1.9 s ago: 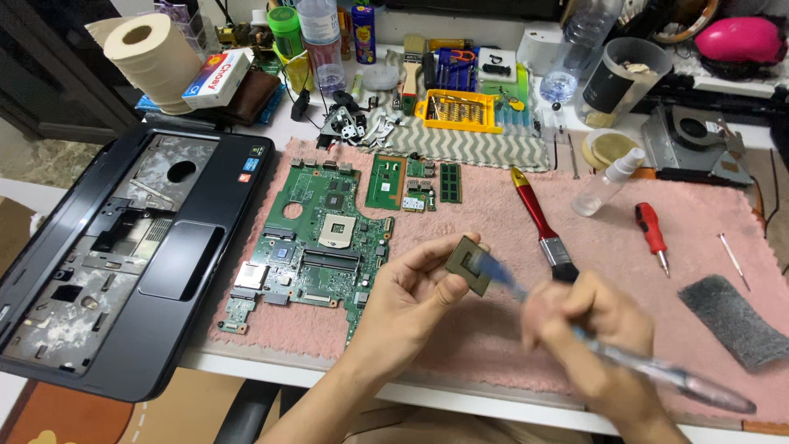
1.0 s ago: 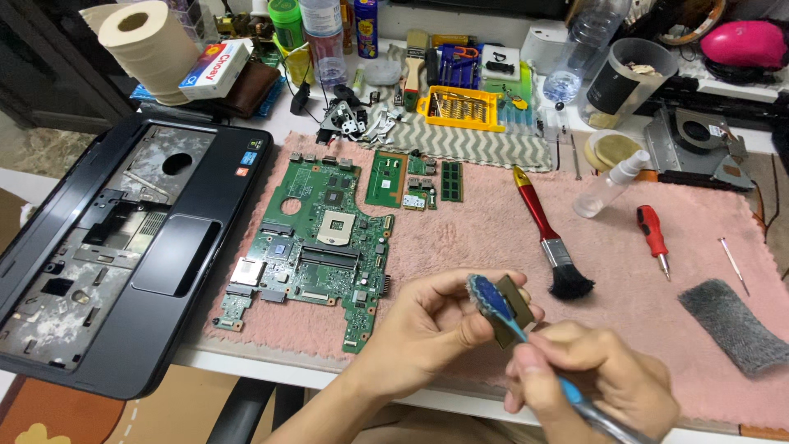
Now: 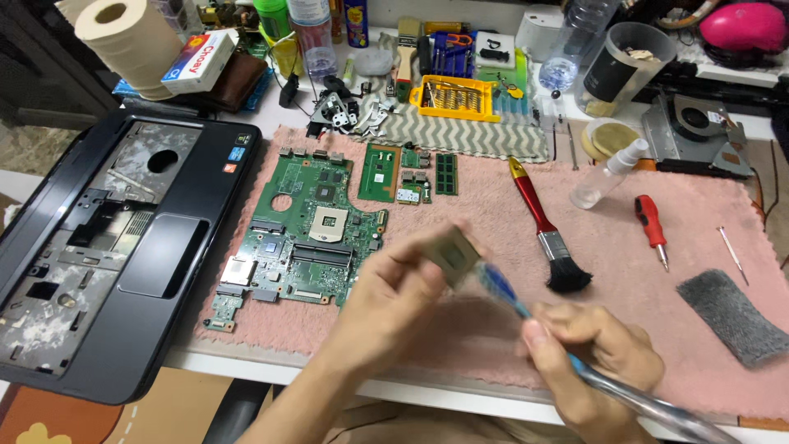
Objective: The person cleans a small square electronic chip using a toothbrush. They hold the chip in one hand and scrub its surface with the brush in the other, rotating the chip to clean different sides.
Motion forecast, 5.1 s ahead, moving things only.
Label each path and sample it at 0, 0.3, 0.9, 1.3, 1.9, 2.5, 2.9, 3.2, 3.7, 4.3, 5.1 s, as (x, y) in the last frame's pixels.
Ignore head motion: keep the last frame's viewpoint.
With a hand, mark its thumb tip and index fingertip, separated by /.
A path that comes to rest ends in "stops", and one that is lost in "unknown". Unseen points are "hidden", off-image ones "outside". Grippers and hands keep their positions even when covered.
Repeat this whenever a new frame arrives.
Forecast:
small square CPU chip: (451, 255) (485, 288) (459, 286) (474, 297) (496, 297) (478, 280) (479, 277) (477, 276) (478, 275) (474, 277) (483, 280)
blue and gray toothbrush: (592, 374) (592, 356) (661, 349) (662, 358) (567, 390) (582, 347) (586, 358) (584, 356) (583, 361) (594, 360) (596, 349)
left hand: (442, 274)/(467, 225) (472, 301)/(482, 262) (430, 286)/(492, 266) (444, 307)/(501, 273) (483, 318)/(499, 274) (467, 296)/(481, 263) (468, 293)/(481, 254) (466, 295)/(476, 251) (467, 295)/(483, 251) (464, 296)/(481, 252) (469, 294)/(488, 257)
right hand: (531, 324)/(548, 344) (531, 305)/(558, 328) (603, 299)/(607, 278) (594, 305)/(595, 275) (508, 343)/(506, 326) (512, 313)/(502, 305) (514, 311)/(512, 329) (508, 324)/(530, 347) (512, 317)/(526, 343) (516, 317)/(526, 336) (524, 298)/(533, 305)

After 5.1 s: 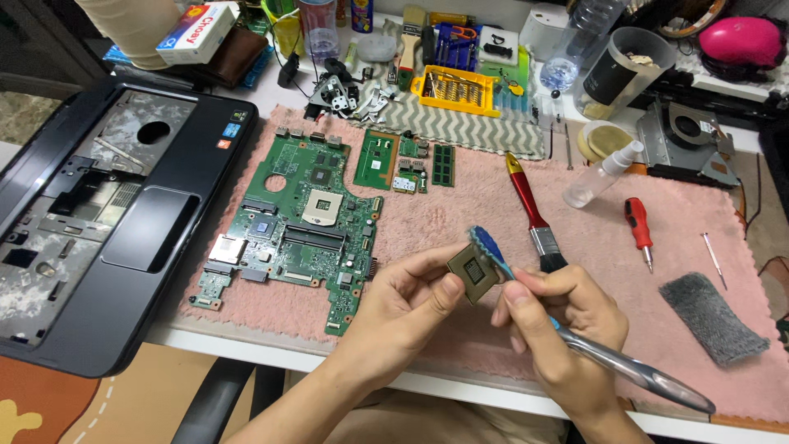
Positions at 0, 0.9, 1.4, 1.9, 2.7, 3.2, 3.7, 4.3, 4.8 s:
small square CPU chip: (473, 271) (433, 234) (465, 266) (461, 262) (457, 255) (458, 269) (442, 252) (437, 246) (479, 288)
blue and gray toothbrush: (579, 343) (585, 362) (556, 371) (600, 374) (571, 400) (548, 388) (551, 392) (551, 383) (561, 368)
left hand: (459, 284)/(479, 249) (423, 251)/(444, 217) (451, 288)/(465, 246) (455, 288)/(452, 234) (456, 293)/(432, 237) (462, 315)/(426, 261) (443, 295)/(410, 246) (438, 287)/(405, 243) (472, 328)/(450, 273)
right hand: (512, 291)/(521, 299) (525, 318)/(524, 313) (499, 328)/(511, 331) (546, 323)/(555, 277) (527, 348)/(539, 283) (512, 333)/(520, 284) (515, 341)/(503, 303) (513, 329)/(508, 293) (520, 303)/(515, 258)

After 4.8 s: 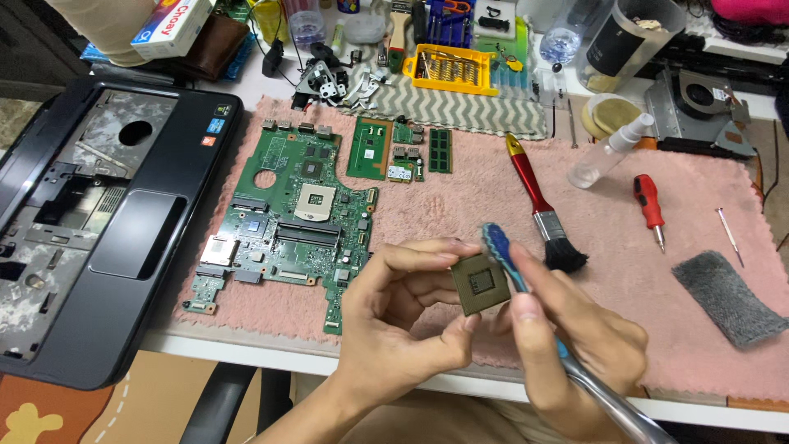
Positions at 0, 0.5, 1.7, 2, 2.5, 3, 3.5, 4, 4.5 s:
small square CPU chip: (481, 282) (447, 251) (438, 240) (439, 239) (440, 241) (441, 242) (443, 242) (458, 254) (455, 262)
blue and gray toothbrush: (571, 364) (545, 366) (544, 375) (545, 373) (543, 370) (539, 377) (546, 380) (569, 373) (581, 344)
left hand: (475, 325)/(449, 268) (448, 286)/(418, 240) (440, 277)/(407, 234) (441, 277)/(407, 235) (443, 281)/(408, 239) (445, 280)/(410, 242) (447, 280)/(412, 239) (459, 295)/(423, 249) (457, 306)/(415, 265)
right hand: (525, 296)/(518, 248) (502, 308)/(493, 261) (503, 324)/(495, 282) (504, 322)/(493, 281) (506, 316)/(494, 276) (500, 329)/(490, 285) (507, 329)/(497, 287) (531, 314)/(537, 263) (522, 284)/(498, 288)

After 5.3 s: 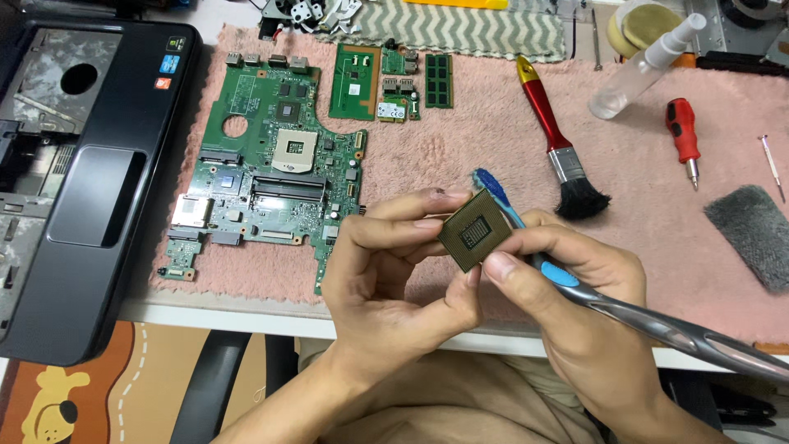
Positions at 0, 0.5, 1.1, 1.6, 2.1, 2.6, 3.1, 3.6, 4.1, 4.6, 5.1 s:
small square CPU chip: (476, 231) (481, 231) (480, 228) (491, 243) (490, 233) (487, 224) (494, 227) (486, 235) (474, 229) (474, 228) (445, 193)
blue and gray toothbrush: (598, 302) (598, 299) (596, 301) (598, 298) (606, 298) (642, 296) (595, 318) (601, 314) (586, 318) (578, 309) (561, 305)
left hand: (478, 277)/(430, 238) (483, 280)/(435, 233) (480, 281)/(429, 232) (492, 280)/(448, 249) (492, 284)/(442, 243) (485, 273)/(444, 220) (485, 274)/(463, 213) (456, 246)/(469, 185) (451, 246)/(448, 154) (457, 247)/(440, 145) (433, 223)/(411, 128)
right hand: (494, 263)/(491, 262) (504, 267)/(500, 268) (503, 271)/(497, 260) (507, 269)/(505, 272) (514, 269)/(511, 272) (622, 247)/(567, 252) (537, 258)/(552, 229) (546, 268)/(556, 262) (519, 257)/(530, 272) (505, 258)/(509, 257) (493, 262)/(497, 266)

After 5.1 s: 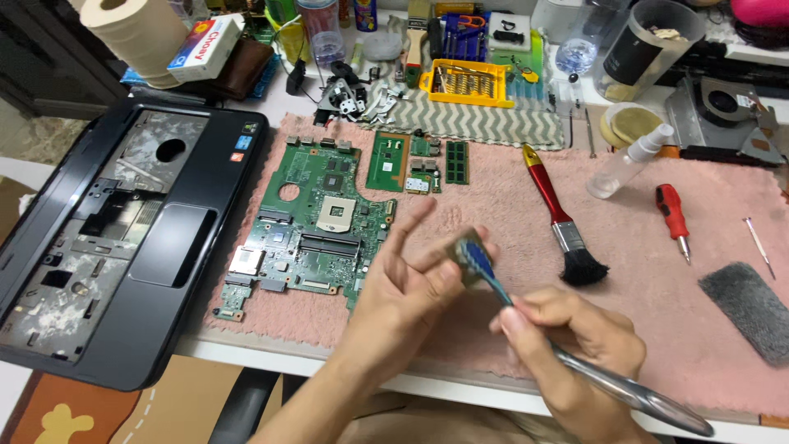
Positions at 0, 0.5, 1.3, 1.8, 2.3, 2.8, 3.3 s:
small square CPU chip: (466, 255) (447, 238) (449, 246) (478, 268) (471, 267) (455, 253) (451, 265)
blue and gray toothbrush: (567, 358) (573, 373) (592, 348) (572, 364) (588, 340) (577, 348) (669, 295)
left hand: (457, 279)/(438, 201) (431, 252)/(416, 191) (426, 242)/(434, 228) (462, 281)/(460, 233) (463, 282)/(459, 218) (441, 267)/(438, 207) (410, 260)/(464, 219)
right hand: (507, 317)/(510, 321) (504, 332)/(506, 344) (531, 305)/(532, 310) (505, 323)/(509, 342) (518, 318)/(530, 342) (519, 313)/(518, 339) (637, 258)/(649, 270)

